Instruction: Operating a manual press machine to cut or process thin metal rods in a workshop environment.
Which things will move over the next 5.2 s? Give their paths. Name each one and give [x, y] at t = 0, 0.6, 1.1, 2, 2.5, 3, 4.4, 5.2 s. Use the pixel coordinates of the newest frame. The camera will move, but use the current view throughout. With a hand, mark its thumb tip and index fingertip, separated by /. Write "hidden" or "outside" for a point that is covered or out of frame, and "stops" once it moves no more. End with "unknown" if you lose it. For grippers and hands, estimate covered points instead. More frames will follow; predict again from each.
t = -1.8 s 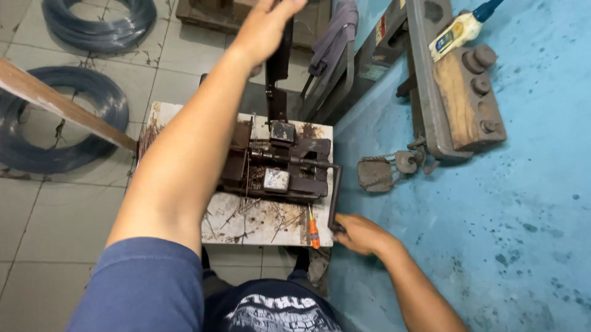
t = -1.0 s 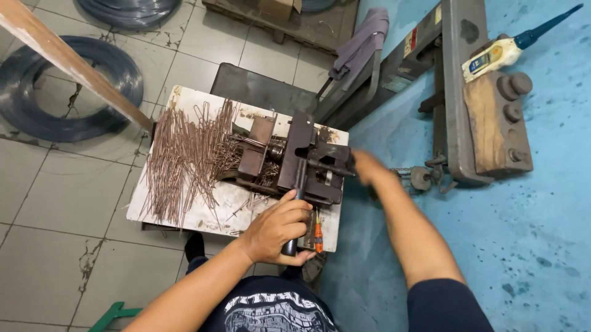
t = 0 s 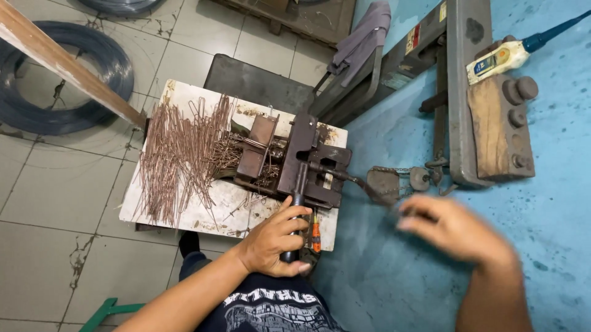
press lever with black handle: [299, 191] [301, 191] [301, 191] [302, 191] [303, 192] [303, 191] [341, 93] [326, 49]
metal crank handle: [374, 194] [347, 203] [375, 151] [365, 157] [392, 208] [363, 157] [387, 231] [362, 203]
left hand: [306, 266]/[293, 252] [302, 256]/[297, 248] [304, 258]/[298, 250] [304, 258]/[301, 249] [305, 257]/[297, 250] [308, 256]/[303, 248] [389, 87]/[362, 84] [277, 76]/[281, 55]
right hand: [403, 225]/[396, 214] [334, 239]/[338, 231] [386, 129]/[388, 118] [367, 139]/[361, 133] [383, 250]/[381, 246] [361, 140]/[362, 131] [375, 230]/[397, 257] [345, 214]/[348, 215]

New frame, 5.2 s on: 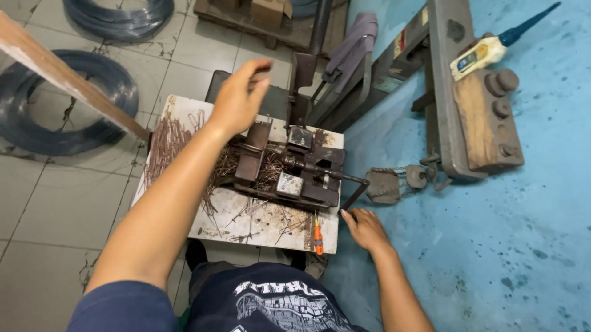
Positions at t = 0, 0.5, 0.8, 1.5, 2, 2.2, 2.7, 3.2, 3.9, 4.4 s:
metal crank handle: [355, 196] [354, 189] [354, 189] [354, 189] [354, 189] [354, 189] [354, 189] [354, 189] [354, 189] [353, 184]
thin bent copper rod: hidden hidden hidden [174, 143] [269, 165] [278, 165] [284, 158] [279, 160] hidden hidden
left hand: [267, 81]/[269, 62] [174, 175]/[171, 169] [180, 178]/[173, 169] [189, 144]/[181, 137] [248, 150]/[247, 141] [252, 153]/[250, 148] [244, 148]/[247, 144] [266, 172]/[269, 155] [263, 174]/[265, 156] [260, 177]/[273, 142]
right hand: [343, 213]/[348, 214] [337, 211]/[349, 207] [336, 213]/[348, 209] [339, 212]/[350, 203] [309, 203]/[305, 194] [314, 192]/[311, 189] [327, 174]/[323, 173] [307, 170]/[304, 169] [363, 195]/[369, 188] [342, 193]/[344, 204]

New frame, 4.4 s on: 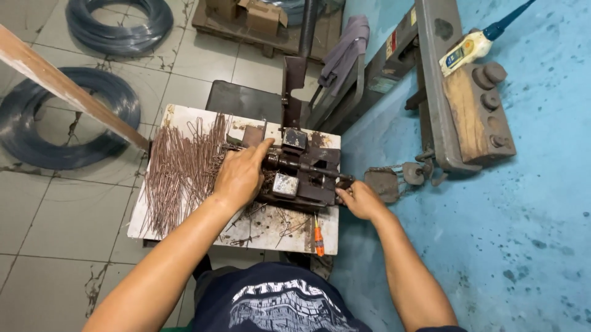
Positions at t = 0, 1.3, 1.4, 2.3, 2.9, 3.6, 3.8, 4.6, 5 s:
press lever with black handle: [302, 57] [305, 142] [292, 179] [291, 191] stops
metal crank handle: [347, 183] [377, 183] [367, 159] [343, 183] [343, 186] [343, 183] stops
left hand: [257, 179]/[268, 144] [339, 147]/[323, 146] [319, 203]/[306, 204] [307, 237]/[299, 234] [304, 235]/[302, 225] [229, 181]/[239, 178] [232, 183]/[239, 182] [250, 176]/[245, 182] [239, 171]/[236, 177]
right hand: [338, 192]/[342, 203] [394, 201]/[395, 185] [398, 156]/[403, 142] [338, 202]/[340, 201] [335, 210]/[339, 206] [341, 197]/[341, 198] [340, 200]/[341, 200] [339, 194]/[342, 192] [339, 192]/[344, 190]

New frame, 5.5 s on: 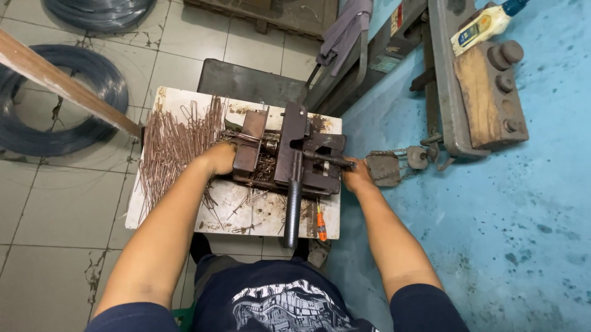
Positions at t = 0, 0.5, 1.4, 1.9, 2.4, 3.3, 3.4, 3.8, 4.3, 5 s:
metal crank handle: [350, 165] [346, 172] [348, 166] [346, 166] [346, 172] [345, 185] [347, 192] [373, 136] [345, 185] [350, 165]
left hand: [243, 163]/[236, 167] [237, 154]/[234, 151] [271, 203]/[261, 168] [283, 198]/[263, 172] [279, 193]/[264, 185] [306, 256]/[298, 243] [309, 243]/[298, 243] [306, 241]/[297, 242] [307, 237]/[302, 239] [310, 237]/[303, 240]
right hand: [342, 164]/[340, 165] [338, 189]/[340, 185] [342, 182]/[344, 178] [341, 185]/[343, 180] [338, 195]/[340, 189] [333, 217]/[336, 211] [340, 232]/[342, 224] [402, 124]/[401, 110] [334, 216]/[336, 208] [351, 181]/[351, 183]

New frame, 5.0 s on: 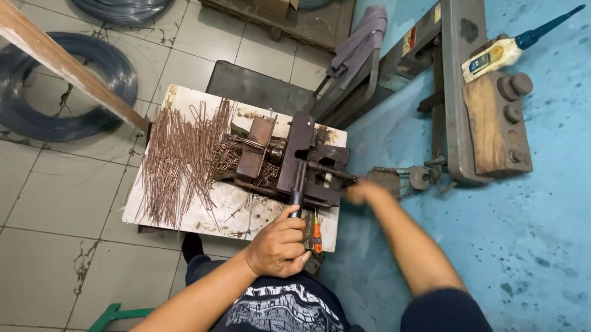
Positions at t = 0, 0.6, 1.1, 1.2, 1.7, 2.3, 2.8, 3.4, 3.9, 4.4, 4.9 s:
press lever with black handle: [297, 192] [299, 192] [298, 193] [297, 192] [299, 191] [299, 192] [336, 107] [323, 52] stops
metal crank handle: [352, 183] [361, 152] [368, 209] [380, 180] [354, 180] [375, 201] [374, 217] [358, 201] [357, 200] [359, 202] [360, 191]
left hand: [307, 254]/[299, 256] [310, 254]/[302, 256] [308, 254]/[300, 256] [308, 254]/[301, 256] [311, 251]/[302, 253] [313, 251]/[303, 253] [380, 101]/[360, 93] [316, 86]/[316, 47] [277, 150]/[274, 154] [275, 160]/[276, 164] [279, 152]/[281, 149]
right hand: [351, 198]/[351, 201] [370, 134]/[372, 124] [381, 250]/[376, 240] [406, 199]/[405, 193] [343, 189]/[348, 191] [379, 228]/[391, 240] [372, 236]/[388, 262] [352, 218]/[350, 218] stops

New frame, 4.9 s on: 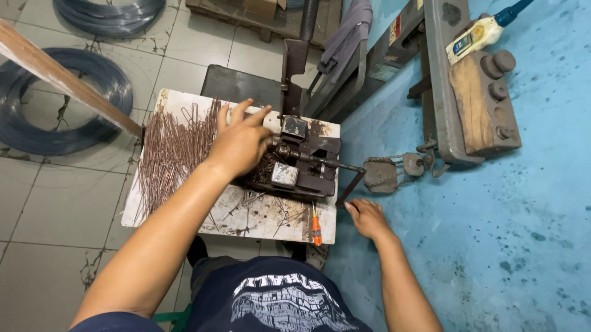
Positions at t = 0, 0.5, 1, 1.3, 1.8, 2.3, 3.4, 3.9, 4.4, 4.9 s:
metal crank handle: [351, 186] [351, 186] [351, 186] [351, 186] [351, 186] [351, 186] [351, 186] [351, 186] [351, 186] [351, 172]
thin bent copper rod: hidden hidden hidden hidden hidden [173, 97] [272, 142] [271, 145] hidden hidden
left hand: [266, 142]/[268, 141] [188, 176]/[186, 166] [193, 147]/[191, 143] [202, 140]/[198, 136] [206, 136]/[203, 139] [177, 98]/[163, 93] [252, 155]/[255, 139] [268, 166]/[267, 145] [258, 166]/[263, 151] [259, 167]/[260, 146]
right hand: [346, 204]/[349, 204] [341, 199]/[352, 185] [337, 200]/[349, 187] [337, 202]/[348, 188] [337, 201]/[348, 190] [349, 196]/[351, 189] [304, 149]/[304, 147] [292, 154]/[292, 154] [253, 200]/[259, 199] [344, 185]/[349, 190]

